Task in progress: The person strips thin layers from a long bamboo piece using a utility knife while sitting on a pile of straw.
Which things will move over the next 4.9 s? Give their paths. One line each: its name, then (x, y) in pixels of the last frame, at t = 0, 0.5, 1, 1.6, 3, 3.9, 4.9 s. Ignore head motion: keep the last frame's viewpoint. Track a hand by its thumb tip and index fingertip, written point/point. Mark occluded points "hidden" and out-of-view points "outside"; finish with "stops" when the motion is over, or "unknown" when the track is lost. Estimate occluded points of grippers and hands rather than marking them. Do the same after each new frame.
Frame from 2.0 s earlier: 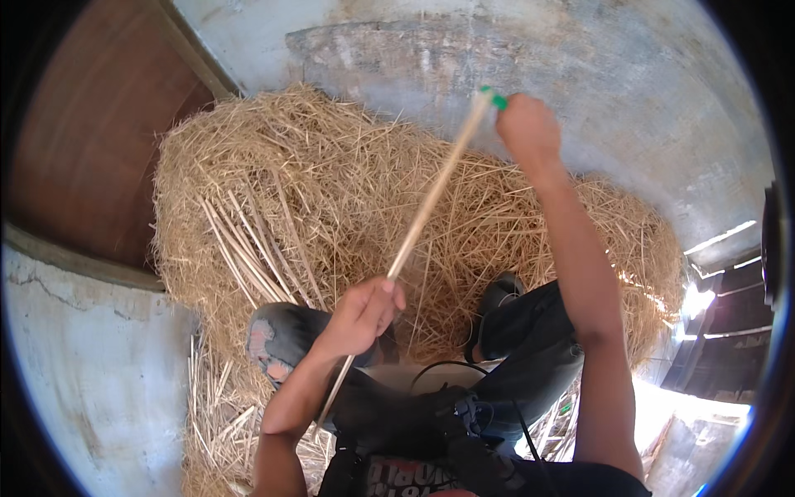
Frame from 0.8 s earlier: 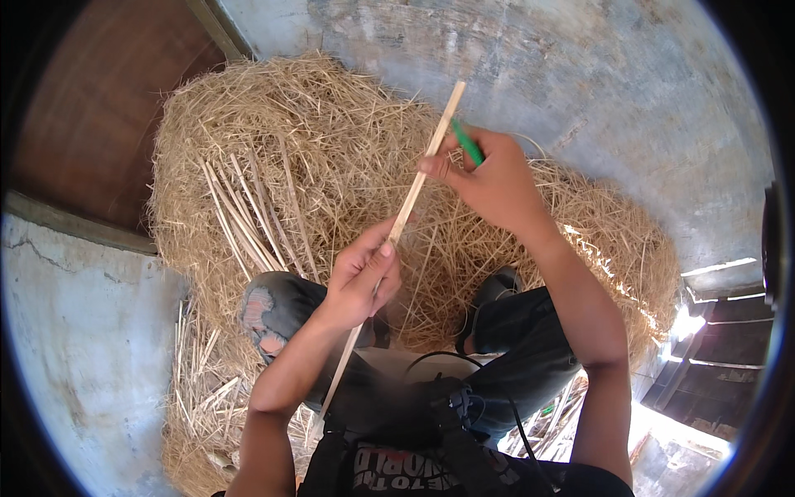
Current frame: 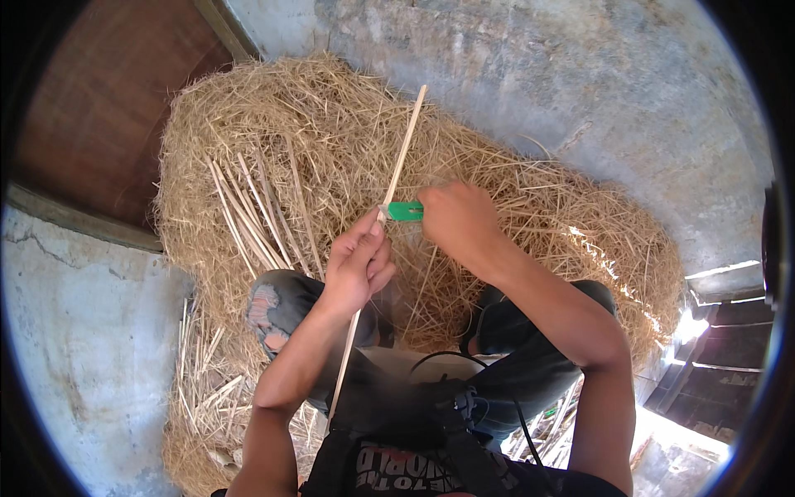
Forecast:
green utility knife: (407, 211) (498, 138) (446, 152) (412, 210) (425, 196) (550, 105) (515, 386)
thin pale bamboo strip: (376, 236) (384, 244) (385, 267) (374, 252) (374, 235) (403, 258) (440, 342)
left hand: (376, 222)/(394, 205) (387, 235)/(397, 208) (395, 245)/(406, 223) (382, 235)/(397, 217) (386, 236)/(384, 222) (410, 259)/(413, 243) (434, 351)/(450, 342)
right hand: (432, 207)/(434, 211) (494, 155)/(496, 154) (465, 166)/(464, 170) (438, 213)/(436, 209) (449, 213)/(450, 208) (553, 127)/(557, 127) (480, 377)/(482, 362)

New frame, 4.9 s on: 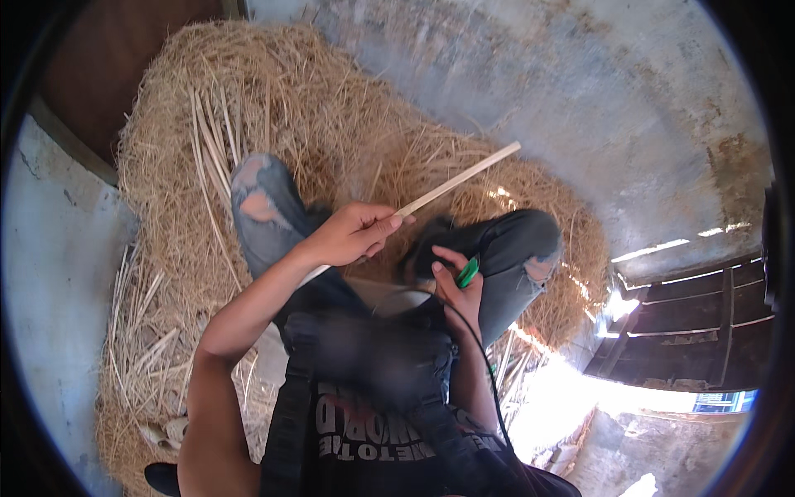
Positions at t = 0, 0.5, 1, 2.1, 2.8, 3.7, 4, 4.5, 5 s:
green utility knife: (467, 273) (395, 245) (375, 241) (405, 189) (390, 221) (390, 224) (400, 209) (384, 207) (414, 185)
thin pale bamboo strip: (400, 215) (370, 242) (353, 240) (367, 217) (348, 231) (347, 231) (352, 230) (353, 235) (353, 251)
left hand: (397, 218)/(408, 222) (370, 250)/(376, 233) (359, 249)/(359, 230) (372, 221)/(371, 202) (353, 236)/(359, 229) (356, 236)/(358, 218) (354, 237)/(350, 220) (357, 239)/(353, 225) (355, 255)/(352, 242)
right hand: (434, 265)/(434, 253) (392, 252)/(399, 253) (380, 249)/(386, 246) (411, 188)/(418, 184) (397, 224)/(389, 185) (389, 228)/(376, 187) (397, 213)/(395, 176) (387, 209)/(391, 209) (419, 195)/(422, 192)

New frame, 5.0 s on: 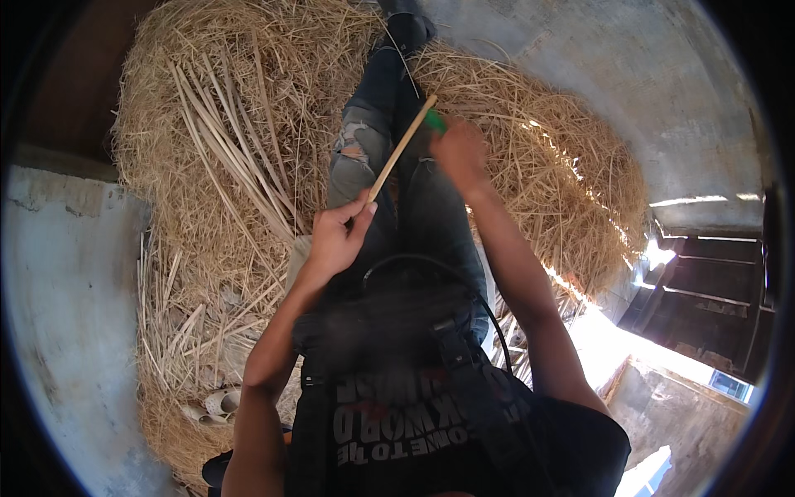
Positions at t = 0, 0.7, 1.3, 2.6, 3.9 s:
green utility knife: (436, 122) (467, 132) (554, 106) (518, 300) (557, 297)
thin pale bamboo strip: (369, 204) (388, 199) (345, 141) hidden hidden
wide tan bamboo slat: hidden hidden hidden (513, 299) (543, 307)
left hand: (371, 209)/(367, 194) (384, 202)/(397, 203) (278, 236)/(287, 242) (239, 191)/(233, 186) (305, 172)/(298, 157)
right hand: (443, 133)/(446, 129) (436, 125)/(432, 129) (534, 90)/(523, 87) (504, 297)/(512, 307) (547, 309)/(542, 306)

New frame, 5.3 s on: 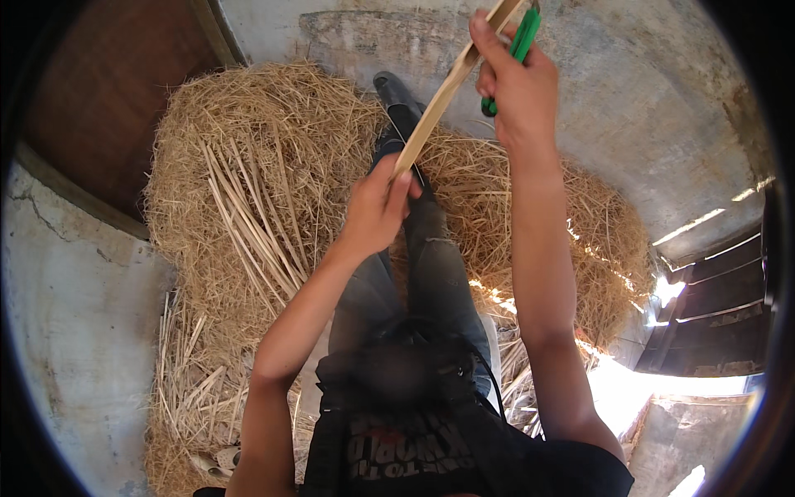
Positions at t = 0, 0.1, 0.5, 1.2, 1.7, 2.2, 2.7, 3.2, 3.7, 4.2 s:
green utility knife: (519, 47) (505, 67) (434, 155) (389, 258) (374, 257) (465, 180) (464, 196) (383, 259) (427, 207) (468, 184)
wide tan bamboo slat: (442, 99) (420, 127) (397, 183) (357, 252) (361, 257) (365, 311) (350, 273) (368, 261) (349, 316) (339, 275)
left hand: (410, 176)/(417, 159) (380, 201)/(392, 193) (353, 247)/(354, 230) (352, 255)/(364, 264) (357, 258)/(367, 272) (359, 319)/(367, 330) (350, 290)/(357, 298) (375, 267)/(375, 274) (349, 336)/(343, 333) (335, 303)/(331, 304)
right hand: (478, 27)/(478, 27) (465, 52)/(461, 57) (403, 157)/(405, 164) (390, 268)/(394, 266) (386, 269)/(385, 259) (469, 191)/(474, 191) (460, 207)/(464, 204) (394, 271)/(394, 263) (433, 225)/(440, 217) (461, 191)/(460, 193)

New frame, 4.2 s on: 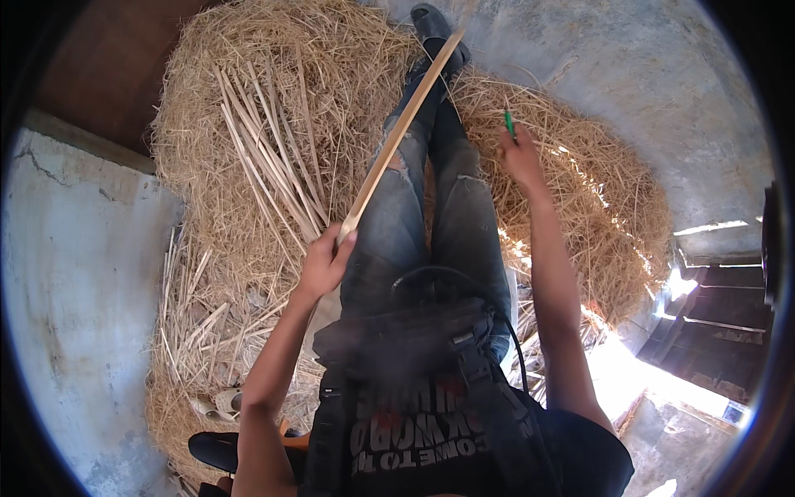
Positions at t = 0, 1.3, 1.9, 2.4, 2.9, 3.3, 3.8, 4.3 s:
green utility knife: (509, 124) (488, 156) (453, 165) (436, 177) (466, 158) (456, 161) (438, 172) (443, 173)
wide tan bamboo slat: (360, 205) (372, 210) (381, 209) (374, 215) (369, 207) (364, 214) (369, 212) (374, 214)
left hand: (353, 236)/(348, 237) (341, 235)/(341, 218) (363, 227)/(363, 213) (341, 260)/(330, 219) (299, 278)/(303, 257) (294, 274)/(303, 252) (326, 252)/(336, 233) (357, 234)/(362, 219)
right hand: (501, 130)/(499, 133) (477, 161)/(482, 165) (450, 177)/(457, 178) (437, 186)/(444, 185) (457, 166)/(465, 171) (452, 170)/(457, 174) (439, 184)/(448, 185) (442, 183)/(450, 186)

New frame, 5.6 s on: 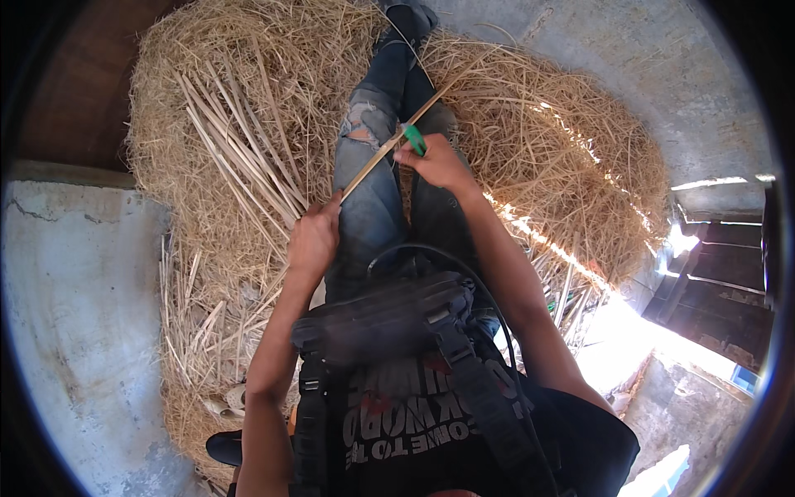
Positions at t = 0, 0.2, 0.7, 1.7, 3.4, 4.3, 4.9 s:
green utility knife: (415, 140) (421, 134) (488, 116) (409, 146) (513, 58) (429, 62) (430, 81)
wide tan bamboo slat: (352, 186) (353, 187) (345, 195) (347, 202) (379, 173) (350, 131) (352, 133)
left hand: (332, 212)/(337, 194) (334, 212)/(338, 195) (336, 217)/(338, 202) (327, 235)/(333, 212) (286, 298)/(264, 269) (342, 179)/(335, 144) (347, 172)/(350, 143)
right hand: (399, 153)/(404, 156) (399, 147)/(406, 150) (465, 115)/(462, 118) (416, 164)/(426, 155) (486, 43)/(488, 66) (384, 69)/(395, 84) (389, 97)/(398, 71)

